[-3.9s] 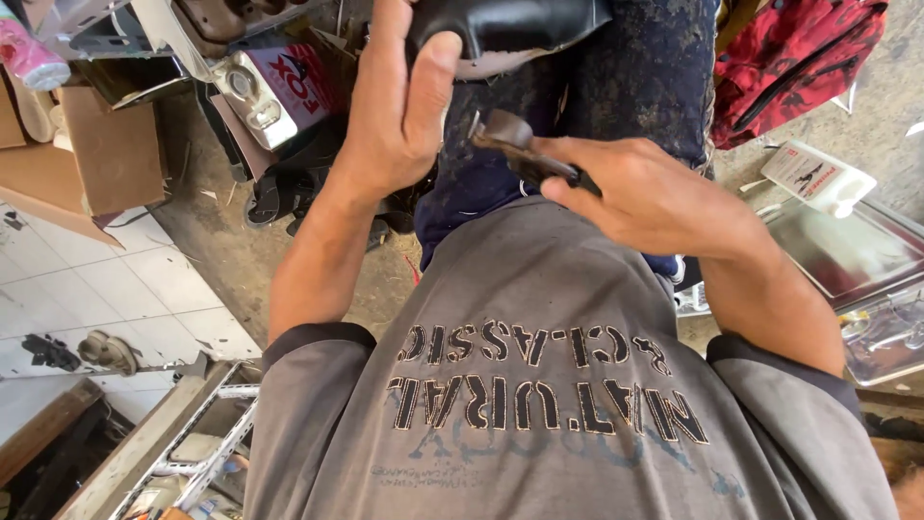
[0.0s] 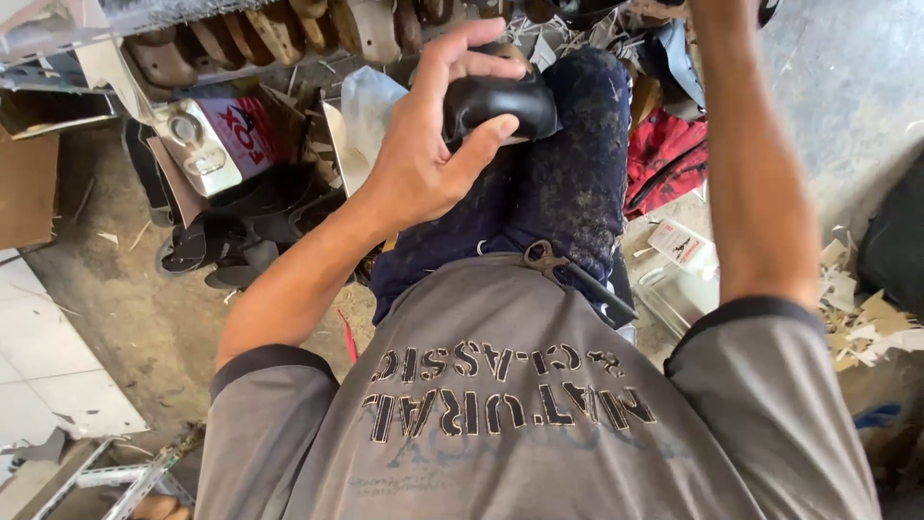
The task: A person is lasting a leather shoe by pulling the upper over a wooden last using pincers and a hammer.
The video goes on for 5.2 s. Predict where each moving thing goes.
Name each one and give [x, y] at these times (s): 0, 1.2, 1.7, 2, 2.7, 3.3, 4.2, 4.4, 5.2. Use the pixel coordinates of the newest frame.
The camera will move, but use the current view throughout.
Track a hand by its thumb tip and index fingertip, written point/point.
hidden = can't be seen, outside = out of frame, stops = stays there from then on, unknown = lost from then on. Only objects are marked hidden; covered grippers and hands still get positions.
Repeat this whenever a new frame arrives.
black leather shoe on wooden last: [501, 101] [517, 104] [494, 121] [501, 150] [511, 146] [490, 143] [500, 134] [497, 135] [474, 137]
wooden-handled cobbler's hammer: hidden [685, 93] [746, 142] [570, 140] [531, 182] [546, 156] [628, 154] [604, 154] [519, 129]
left hand: [507, 124]/[493, 32] [531, 117]/[506, 4] [457, 107]/[415, 33] [479, 140]/[452, 93] [482, 140]/[444, 93] [485, 137]/[439, 81] [492, 150]/[456, 94] [487, 145]/[452, 98] [482, 139]/[452, 90]
right hand: outside [623, 128]/[626, 166] [711, 153]/[687, 113] [542, 174]/[544, 159] [519, 198]/[530, 180] [519, 183]/[529, 169] [586, 196]/[600, 153] [587, 205]/[579, 195] [508, 148]/[519, 128]

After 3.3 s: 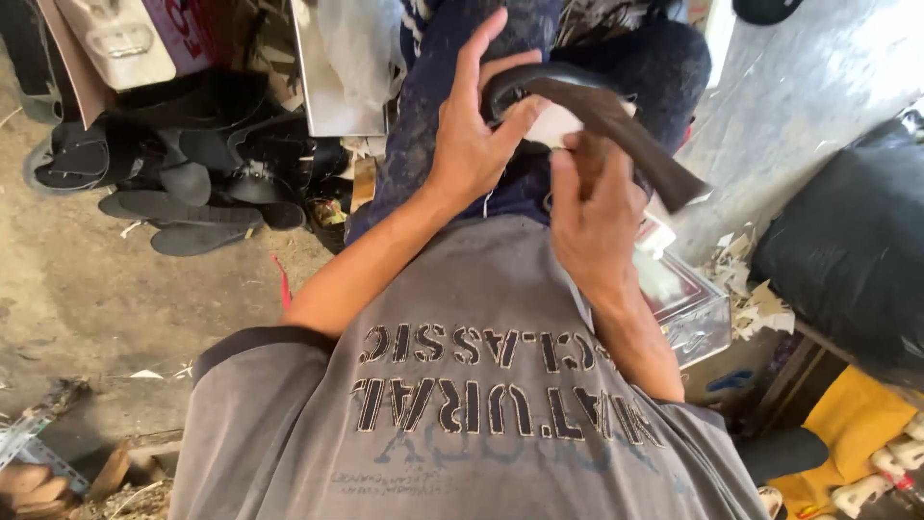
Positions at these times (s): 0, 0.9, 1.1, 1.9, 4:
black leather shoe on wooden last: [546, 104] [555, 95] [548, 96] [520, 94] [513, 84]
wooden-handled cobbler's hammer: [606, 130] [741, 146] [638, 136] [575, 94] hidden
left hand: [542, 97]/[499, 17] [539, 113]/[516, 38] [533, 105]/[506, 41] [530, 97]/[504, 32] [453, 73]/[550, 3]
right hand: [571, 156]/[580, 142] [675, 184]/[708, 139] [612, 187]/[600, 174] [560, 113]/[571, 92] unknown

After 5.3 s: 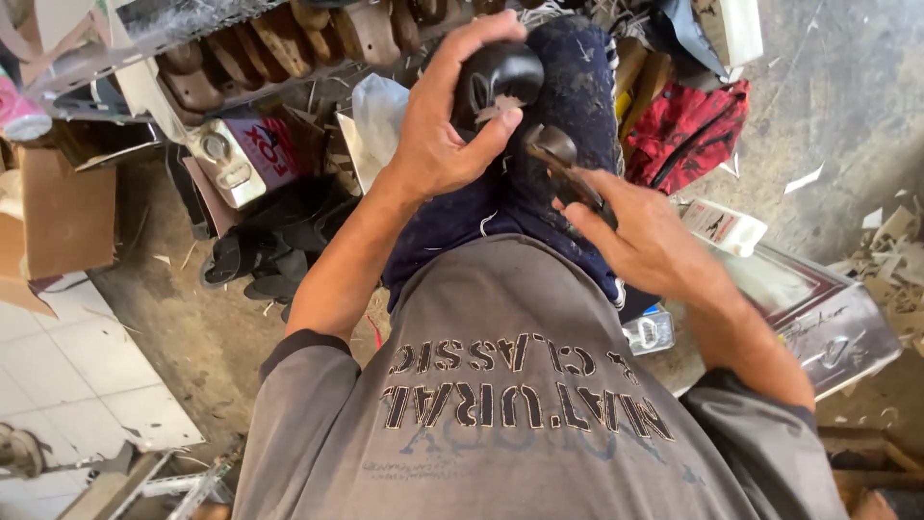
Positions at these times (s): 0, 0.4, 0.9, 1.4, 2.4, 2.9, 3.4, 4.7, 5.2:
black leather shoe on wooden last: [500, 84] [519, 68] [533, 84] [520, 69] [504, 69] [559, 98] [523, 85] [524, 99] [507, 101]
metal lasting pincers: [569, 170] [576, 161] [606, 150] [564, 165] [552, 137] [595, 173] [572, 162] [554, 190] [543, 193]
left hand: [511, 102]/[508, 27] [492, 82]/[534, 16] [514, 107]/[559, 49] [528, 91]/[533, 20] [514, 105]/[510, 33] [545, 109]/[566, 74] [530, 121]/[500, 33] [517, 142]/[530, 65] [500, 118]/[516, 85]
right hand: [571, 209]/[564, 183] [577, 194]/[569, 180] [633, 180]/[611, 183] [575, 200]/[558, 174] [560, 164]/[564, 145] [597, 208]/[581, 198] [573, 197]/[572, 208] [559, 200]/[566, 192] [548, 201]/[554, 192]

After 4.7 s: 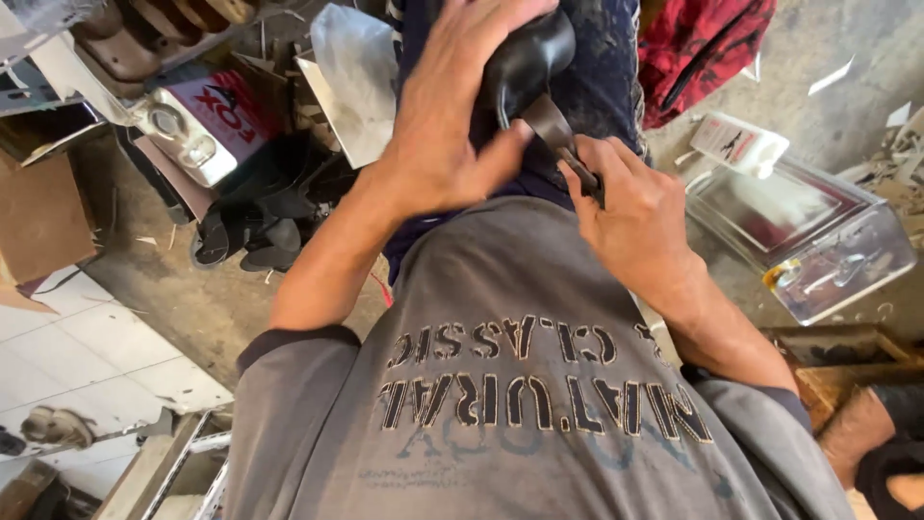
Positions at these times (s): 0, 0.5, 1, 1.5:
black leather shoe on wooden last: [528, 58] [509, 70] [481, 55] [452, 41]
metal lasting pincers: [566, 150] [552, 155] [511, 88] [515, 58]
left hand: [523, 115]/[535, 9] [502, 96]/[518, 43] unknown
right hand: [572, 162]/[579, 151] [558, 163]/[566, 151] [525, 126]/[512, 99] [556, 84]/[556, 88]

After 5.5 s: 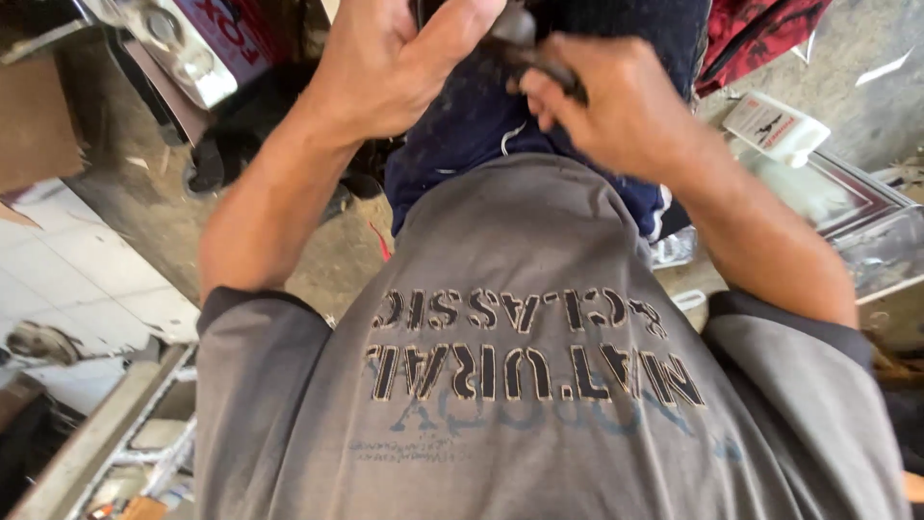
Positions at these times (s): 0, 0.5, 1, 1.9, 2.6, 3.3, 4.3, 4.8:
black leather shoe on wooden last: hidden outside outside outside [488, 36] [485, 43] [482, 23] [492, 41]
metal lasting pincers: [531, 58] [596, 178] stops
wooden-handled cobbler's hammer: hidden hidden hidden outside outside [603, 81] [522, 65] outside

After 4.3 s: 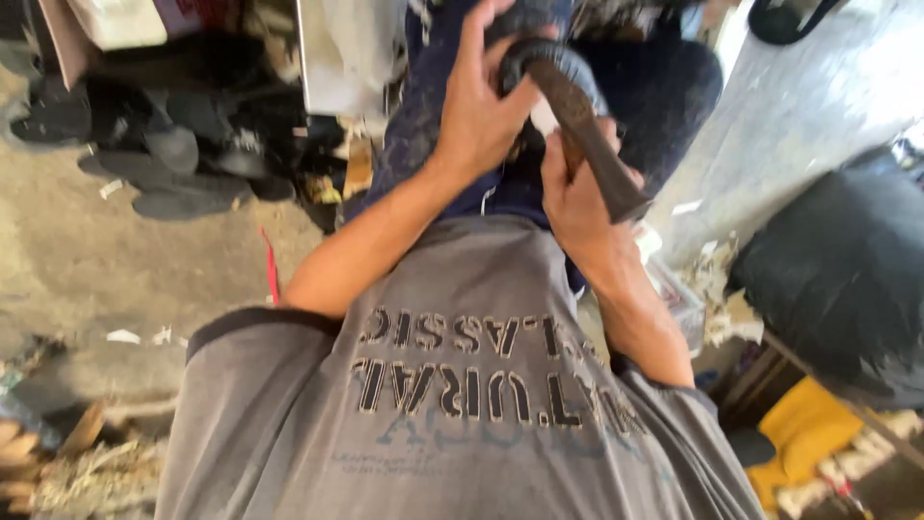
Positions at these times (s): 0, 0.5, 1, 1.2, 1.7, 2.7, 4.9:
black leather shoe on wooden last: [557, 87] [564, 104] [548, 60] [573, 84] [581, 175] [584, 152] [522, 92]
wooden-handled cobbler's hammer: [580, 130] [680, 102] [599, 91] [798, 212] [741, 154] [688, 194] hidden
left hand: [542, 71]/outside [546, 66]/[541, 7] [552, 75]/[537, 8] [551, 82]/[536, 13] [602, 198]/[635, 100] [593, 180]/[619, 77] [477, 17]/[564, 22]
right hand: [557, 134]/[575, 123] [622, 129]/[643, 90] [574, 115]/[573, 105] [656, 179]/[631, 188] [711, 158]/[712, 157] [658, 197]/[646, 189] unknown

